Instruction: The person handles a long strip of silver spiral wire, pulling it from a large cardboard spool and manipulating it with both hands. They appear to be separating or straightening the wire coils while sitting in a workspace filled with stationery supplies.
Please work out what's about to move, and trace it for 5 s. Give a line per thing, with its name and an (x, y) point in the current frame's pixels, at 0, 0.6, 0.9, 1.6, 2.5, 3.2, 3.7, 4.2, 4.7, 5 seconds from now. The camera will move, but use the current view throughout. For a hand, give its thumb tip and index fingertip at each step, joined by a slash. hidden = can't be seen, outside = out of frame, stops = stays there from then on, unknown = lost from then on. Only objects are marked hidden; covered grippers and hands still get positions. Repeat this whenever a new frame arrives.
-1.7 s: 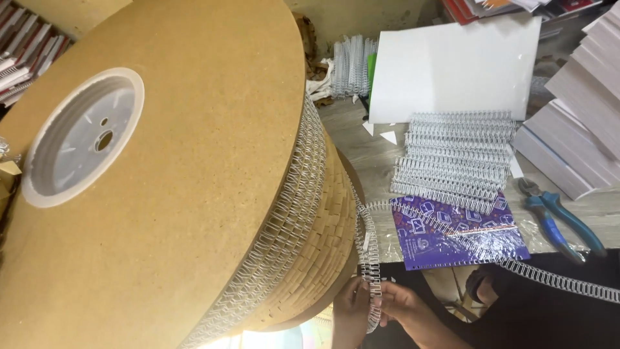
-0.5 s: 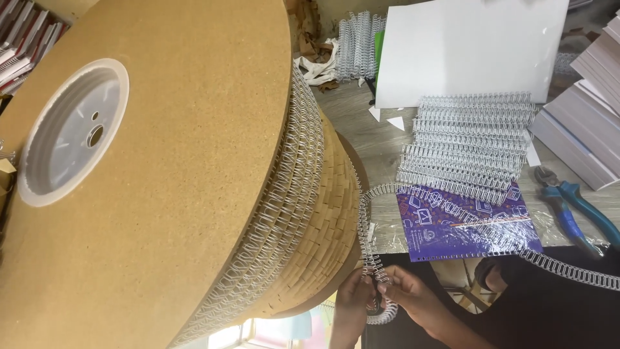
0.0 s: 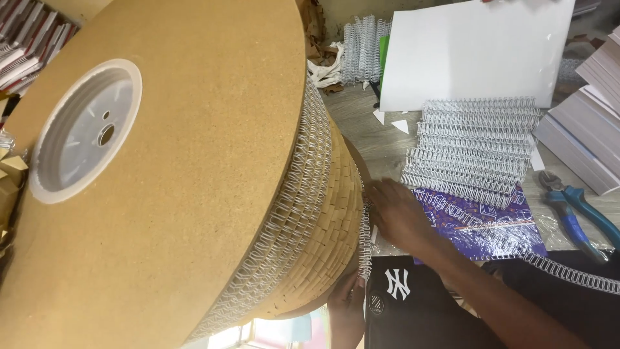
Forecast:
long silver spiral wire strip: (365, 242) (392, 222) (393, 223) (385, 211) (386, 210) (386, 208) (380, 205) (381, 205) stops
left hand: (360, 281)/(366, 268) (389, 265)/(379, 242) (389, 233)/(393, 225) (380, 217)/(385, 217) (390, 215)/(383, 207) (389, 215)/(379, 211) (389, 210)/(375, 198) (393, 211)/(380, 201) (392, 221)/(375, 203) (377, 214)/(378, 208)
right hand: (375, 210)/(364, 193) (399, 225)/(398, 213) (399, 225)/(396, 219) (395, 206)/(390, 208) (393, 212)/(385, 205) (392, 213)/(382, 205) (387, 208)/(377, 199) (389, 207)/(380, 200) (393, 208)/(384, 200) (396, 212)/(385, 205)

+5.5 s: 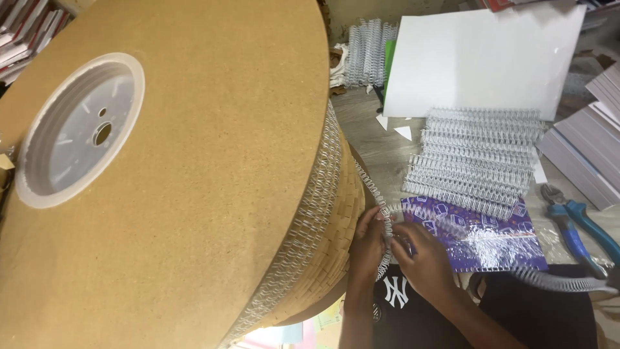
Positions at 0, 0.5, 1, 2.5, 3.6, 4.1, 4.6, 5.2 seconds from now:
left hand: (380, 215)/(384, 207) (383, 216)/(385, 207) (385, 218)/(388, 209) (383, 216)/(390, 230) (381, 220)/(385, 216) (379, 220)/(383, 216) (384, 226)/(383, 216) (389, 224)/(383, 218)
right hand: (392, 243)/(392, 228) (392, 230)/(393, 221) (404, 227)/(398, 222) (398, 239)/(397, 225) (403, 233)/(397, 223) stops

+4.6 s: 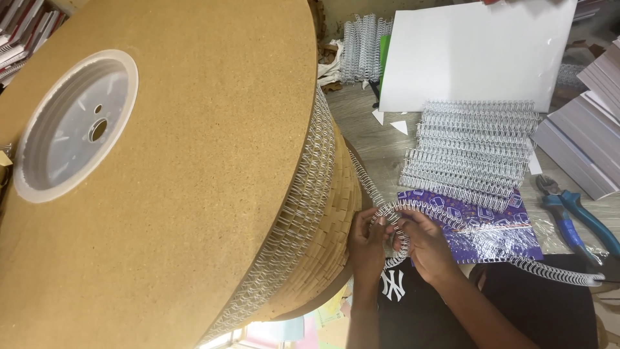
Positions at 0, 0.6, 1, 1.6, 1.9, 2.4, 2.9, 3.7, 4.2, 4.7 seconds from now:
left hand: (379, 220)/(379, 211) (385, 218)/(379, 213) (385, 219)/(379, 214) (377, 218)/(381, 211) (388, 222)/(382, 207) (380, 219)/(382, 211) (375, 218)/(385, 226) (382, 221)/(383, 212) (384, 223)/(388, 215) (387, 221)/(381, 206)
right hand: (399, 225)/(394, 212) (399, 227)/(392, 215) (398, 226)/(392, 214) (396, 229)/(396, 214) (403, 224)/(397, 210) (400, 224)/(394, 212) (398, 225)/(391, 214) (390, 233)/(391, 222) stops

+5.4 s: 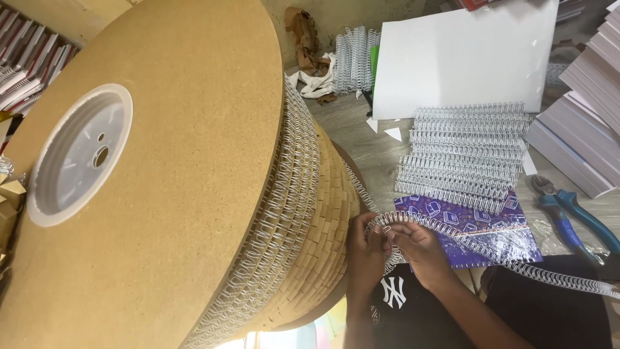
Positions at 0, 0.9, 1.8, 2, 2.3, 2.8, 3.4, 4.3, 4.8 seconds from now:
long silver spiral wire strip: (386, 218) (385, 211) (386, 215) (385, 214) (386, 214) (387, 217) (390, 216) (399, 212) (386, 220)
right hand: (391, 236)/(387, 230) (390, 223)/(384, 221) (387, 228)/(386, 227) (390, 227)/(387, 225) (391, 226)/(387, 224) (389, 228)/(383, 228) (391, 229)/(389, 228) (407, 229)/(403, 218) (387, 232)/(387, 227)

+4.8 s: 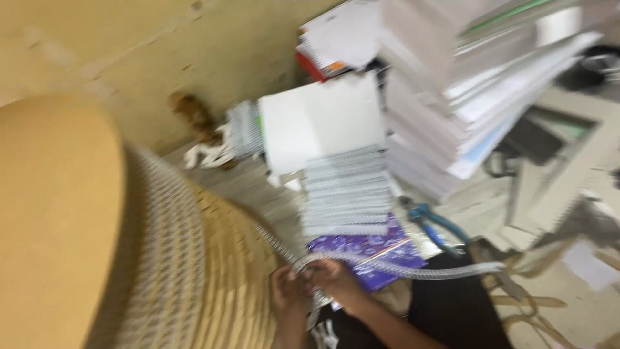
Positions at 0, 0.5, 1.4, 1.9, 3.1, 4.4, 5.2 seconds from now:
long silver spiral wire strip: (302, 264) (300, 262) (296, 267) (298, 263) (297, 262) (315, 302) (313, 322)
left hand: (293, 275)/(290, 271) (288, 273)/(297, 273) (289, 278)/(286, 267) (292, 277)/(289, 264) (292, 276)/(289, 261) (318, 309)/(315, 298) (317, 333)/(307, 317)
right hand: (304, 275)/(305, 270) (305, 277)/(304, 267) (306, 279)/(304, 269) (308, 276)/(307, 267) (307, 278)/(306, 262) (304, 280)/(300, 259) (307, 304)/(299, 280)

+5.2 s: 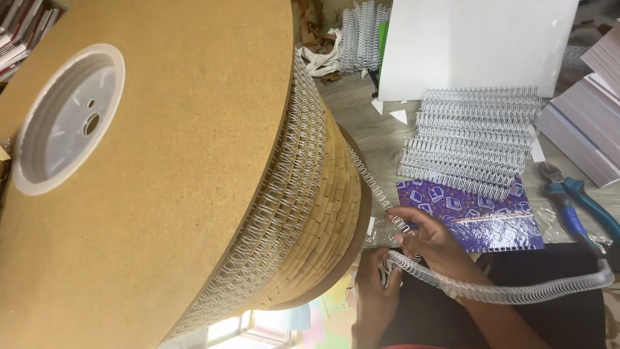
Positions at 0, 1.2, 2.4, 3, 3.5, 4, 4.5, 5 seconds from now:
long silver spiral wire strip: (395, 258) (390, 272) (383, 267) (379, 266) (383, 270) (387, 273) (389, 279) (395, 274)
left hand: (396, 269)/(389, 251) (380, 281)/(380, 279) (379, 278)/(381, 262) (372, 274)/(372, 257) (373, 276)/(373, 260) (384, 283)/(377, 263) (375, 281)/(367, 287) (398, 282)/(409, 293)
right hand: (397, 239)/(390, 214) (395, 286)/(387, 255) (394, 268)/(383, 261) (390, 263)/(375, 260) (396, 272)/(389, 265) (410, 274)/(401, 276) (412, 283)/(402, 284) (414, 283)/(403, 275)

